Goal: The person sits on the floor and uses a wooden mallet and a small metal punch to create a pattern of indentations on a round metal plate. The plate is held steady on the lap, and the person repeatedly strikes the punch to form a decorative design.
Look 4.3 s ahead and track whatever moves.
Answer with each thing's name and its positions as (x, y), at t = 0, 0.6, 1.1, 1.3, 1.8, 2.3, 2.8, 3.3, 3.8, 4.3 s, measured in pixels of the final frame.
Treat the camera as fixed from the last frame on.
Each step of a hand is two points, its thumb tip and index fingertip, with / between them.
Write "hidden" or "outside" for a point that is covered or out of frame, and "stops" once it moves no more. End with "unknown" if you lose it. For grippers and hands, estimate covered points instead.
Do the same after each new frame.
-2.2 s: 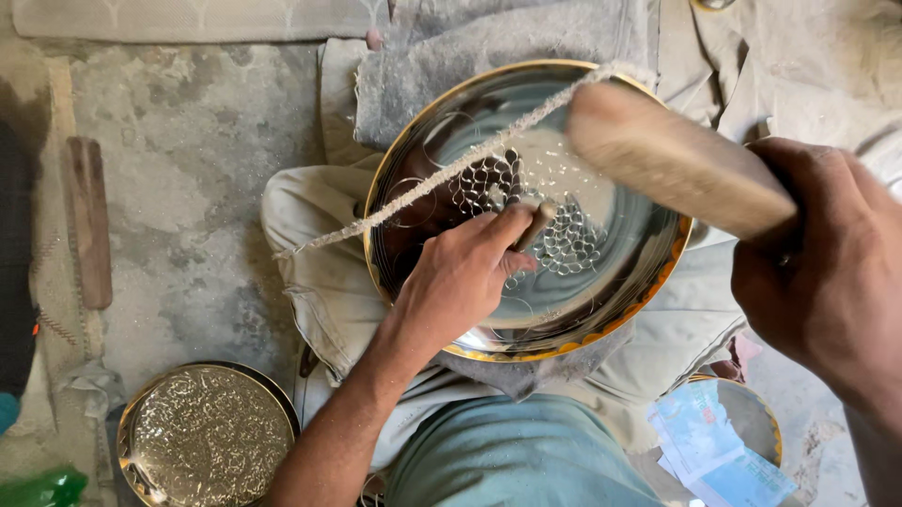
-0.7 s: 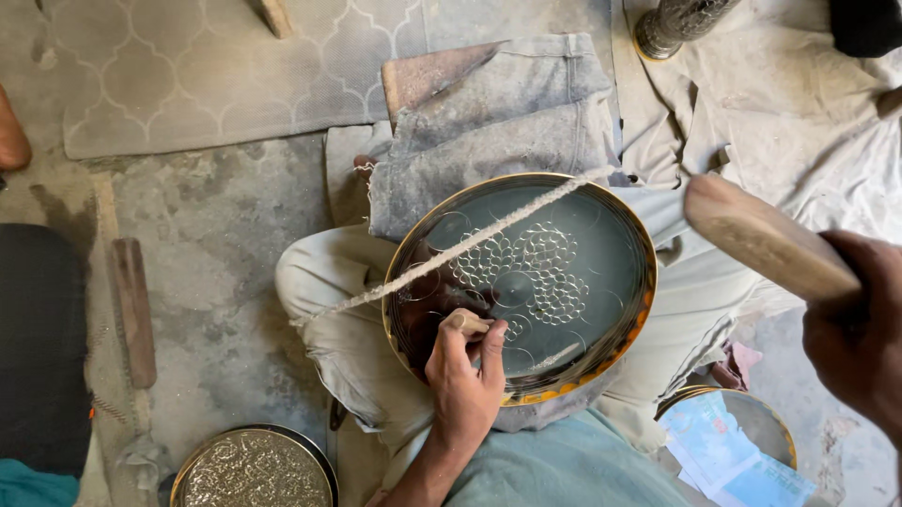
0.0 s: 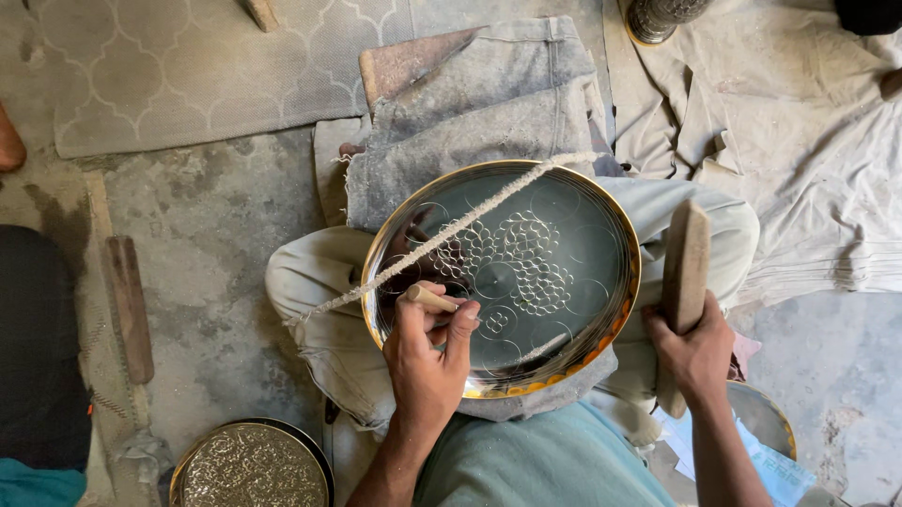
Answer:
wooden mallet stick: (682, 303) (712, 246) (713, 265) (712, 300) (683, 357) (680, 322) (674, 313) (675, 315) (729, 299) (702, 296)
small metal punch: (443, 303) (486, 280) (513, 271) (543, 273) (590, 302) (527, 289) (276, 185) (226, 224) (541, 269) (559, 274)
left hand: (473, 307)/(446, 290) (513, 285)/(486, 267) (534, 286)/(515, 265) (546, 291)/(552, 259) (551, 297)/(584, 289) (502, 310)/(510, 291) (307, 206)/(284, 181) (284, 219)/(241, 200) (544, 294)/(551, 249) (544, 290)/(561, 260)
right hand: (648, 316)/(677, 299) (698, 288)/(724, 238) (707, 269)/(693, 218) (717, 317)/(720, 262) (647, 383)/(679, 359) (638, 348)/(659, 328) (636, 341)/(654, 319) (637, 343)/(654, 321) (678, 337)/(713, 310) (708, 313)/(719, 270)

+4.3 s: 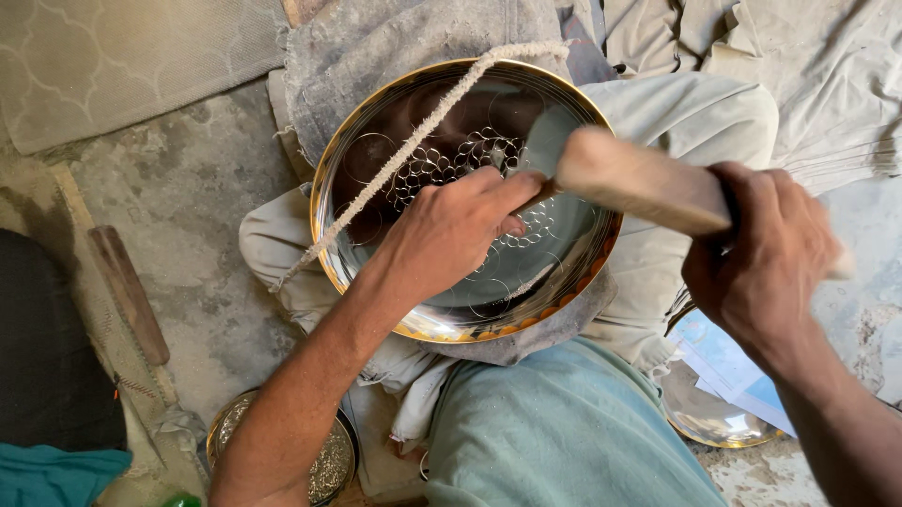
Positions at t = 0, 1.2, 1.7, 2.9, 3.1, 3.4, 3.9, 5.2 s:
wooden mallet stick: (698, 200) (712, 176) (716, 183) (700, 185) (698, 186) (717, 186) (716, 174) (576, 184)
small metal punch: (533, 199) (155, 118) (445, 215) (249, 171) (206, 225) (462, 196) (510, 196) hidden
left hand: (519, 219)/(532, 182) (209, 99)/(154, 82) (470, 224)/(453, 202) (256, 173)/(251, 142) (255, 228)/(239, 208) (484, 220)/(466, 195) (514, 219)/(515, 172) (469, 235)/(447, 243)
right hand: (706, 218)/(715, 165) (668, 220)/(689, 182) (667, 230)/(690, 196) (659, 229)/(680, 198) (658, 228)/(680, 198) (668, 236)/(693, 201) (695, 226)/(735, 182) (593, 203)/(541, 128)

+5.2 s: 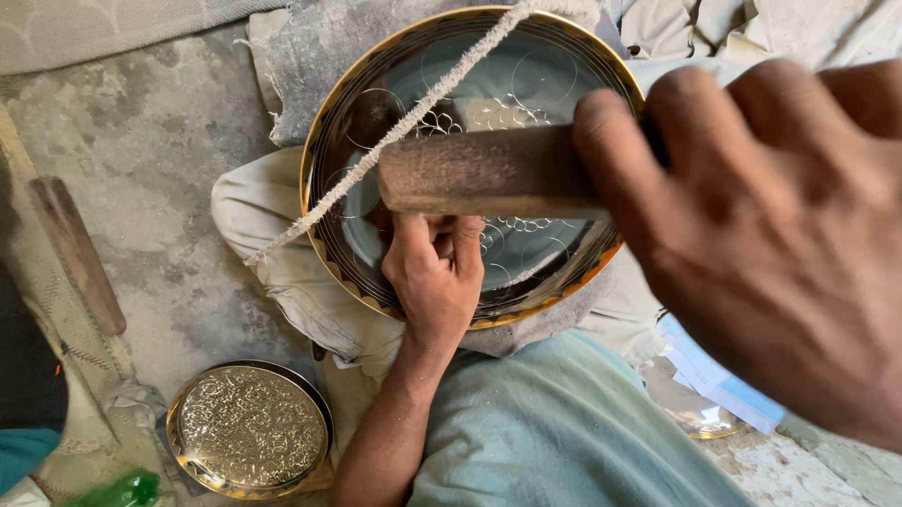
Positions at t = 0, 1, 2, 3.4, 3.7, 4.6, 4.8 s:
wooden mallet stick: (620, 162) (687, 289) (699, 186) (680, 143) (707, 224) (722, 199) (765, 162)
small metal punch: hidden (581, 238) (534, 183) (504, 188) (559, 213) (514, 184) (521, 189)
left hand: (473, 214)/(447, 221) (540, 220)/(569, 219) (504, 199)/(533, 172) (506, 211)/(507, 178) (512, 209)/(554, 199) (505, 209)/(511, 168) (500, 210)/(517, 171)
right hand: (635, 186)/(588, 93) (649, 302)/(686, 284) (703, 230)/(721, 184) (713, 198)/(702, 136) (676, 262)/(701, 229) (719, 231)/(761, 195) (714, 223)/(744, 166)

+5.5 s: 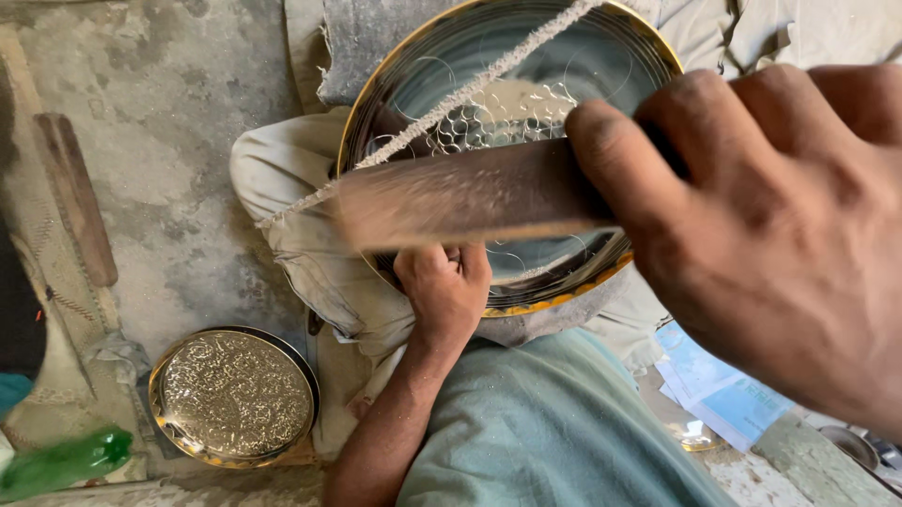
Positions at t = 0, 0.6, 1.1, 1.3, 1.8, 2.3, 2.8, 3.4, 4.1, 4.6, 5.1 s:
wooden mallet stick: (606, 176) (674, 154) (665, 250) (652, 276) (759, 178) (684, 138) (652, 172) (680, 142) (735, 195) (698, 213) (675, 248)
small metal punch: (523, 190) (496, 198) (584, 218) (591, 236) (520, 176) (516, 178) (444, 236) (480, 197) (564, 187) (548, 196) (580, 217)
left hand: (478, 219)/(460, 216) (516, 201)/(499, 177) (538, 211)/(575, 208) (548, 213)/(573, 212) (520, 200)/(520, 161) (513, 202)/(515, 167) (475, 214)/(455, 208) (497, 205)/(475, 189) (521, 203)/(552, 180) (526, 218)/(547, 187) (530, 211)/(556, 199)
right hand: (633, 190)/(601, 104) (725, 177)/(695, 101) (674, 290)/(710, 249) (654, 310)/(691, 281) (703, 239)/(762, 193) (710, 193)/(708, 130) (611, 168)/(578, 120) (694, 151)/(663, 87) (688, 270)/(719, 222) (695, 272)/(745, 223) (684, 294)/(707, 252)

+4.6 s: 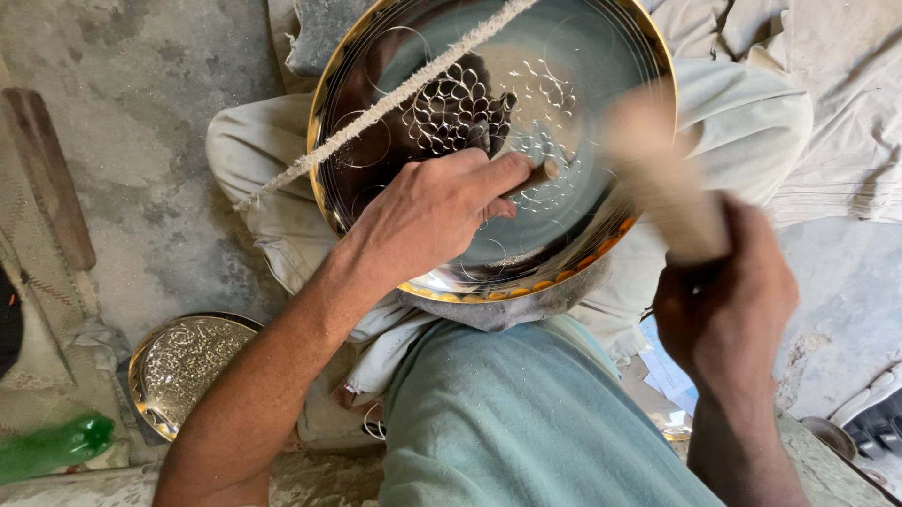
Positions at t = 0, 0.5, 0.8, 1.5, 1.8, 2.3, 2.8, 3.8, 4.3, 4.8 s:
wooden mallet stick: (679, 197) (659, 235) (732, 178) (554, 130) (547, 172) (491, 172) (664, 131) (756, 201) (621, 139) (572, 148)
small metal punch: (528, 179) (561, 200) (463, 161) (428, 199) (444, 194) (471, 185) (497, 176) (433, 181) (455, 195) hidden
left hand: (507, 202)/(528, 169) (510, 194)/(537, 182) (481, 185)/(462, 137) (455, 199)/(431, 200) (447, 220)/(432, 228) (458, 212)/(439, 213) (493, 200)/(490, 175) (461, 193)/(433, 167) (465, 198)/(442, 163) (458, 214)/(433, 209)
right hand: (676, 258)/(726, 208) (667, 282)/(690, 239) (682, 243)/(718, 212) (629, 144)/(581, 76) (490, 167)/(474, 121) (519, 159)/(462, 95) (709, 153)/(691, 96) (686, 249)/(743, 214) (651, 144)/(637, 66) (592, 151)/(548, 81)

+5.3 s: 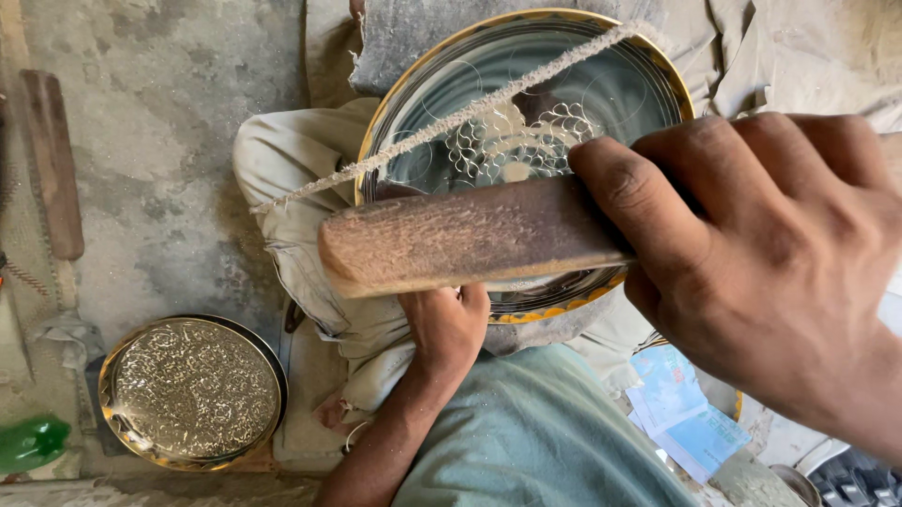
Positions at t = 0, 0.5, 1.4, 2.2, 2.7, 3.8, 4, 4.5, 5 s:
wooden mallet stick: (606, 218) (604, 213) (720, 227) (649, 292) (689, 304) (639, 205) (690, 231) (711, 293) (658, 279)
small metal punch: hidden hidden (497, 221) (565, 247) (569, 230) (462, 254) (447, 258) (577, 234) (579, 236)
left hand: (470, 270)/(460, 254) (471, 258)/(458, 254) (517, 234)/(501, 205) (528, 247)/(572, 231) (539, 245)/(558, 226) (474, 249)/(452, 240) (479, 246)/(450, 241) (546, 245)/(582, 219) (537, 243)/(576, 229)
right hand: (622, 232)/(586, 149) (575, 203)/(542, 152) (748, 258)/(768, 199) (663, 319)/(688, 286) (659, 336)/(690, 317) (592, 182)/(562, 114) (639, 228)/(620, 162) (668, 329)/(716, 291) (660, 319)/(696, 283)

